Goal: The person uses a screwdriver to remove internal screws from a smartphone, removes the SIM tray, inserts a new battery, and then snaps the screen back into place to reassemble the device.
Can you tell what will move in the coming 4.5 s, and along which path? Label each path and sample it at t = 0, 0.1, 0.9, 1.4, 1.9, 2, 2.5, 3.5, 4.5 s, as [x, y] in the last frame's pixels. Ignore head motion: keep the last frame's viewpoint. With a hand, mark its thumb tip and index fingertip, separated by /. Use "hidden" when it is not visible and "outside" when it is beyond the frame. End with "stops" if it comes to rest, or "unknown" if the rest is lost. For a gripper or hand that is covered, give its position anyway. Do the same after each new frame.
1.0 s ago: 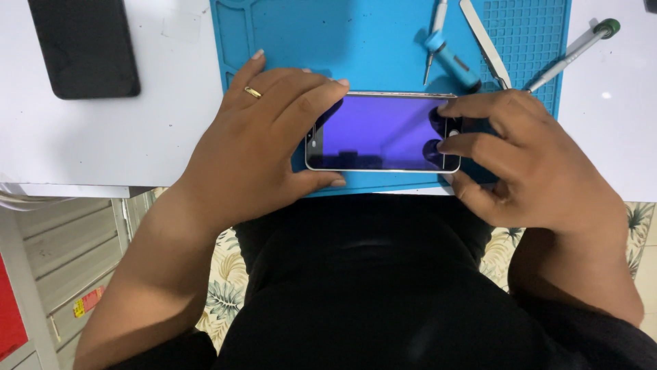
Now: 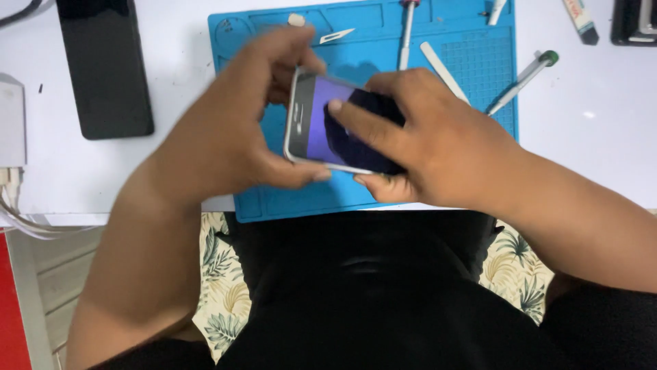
smartphone with black front and pale metal rim: [357, 127] [362, 98] [371, 41] [369, 42] [368, 48] [367, 48] [374, 56] [360, 50] [405, 8]
left hand: [327, 176]/[314, 32] [347, 138]/[328, 8] [364, 29]/outside [367, 51]/outside [381, 71]/outside [384, 47]/outside outside outside [398, 41]/[368, 123]
right hand: [356, 184]/[344, 109] [361, 164]/[358, 67] [353, 119]/[370, 16] [355, 125]/[374, 21] [348, 124]/[375, 28] [347, 121]/[377, 24] [409, 53]/[426, 78] [383, 78]/[397, 112] outside/[407, 53]

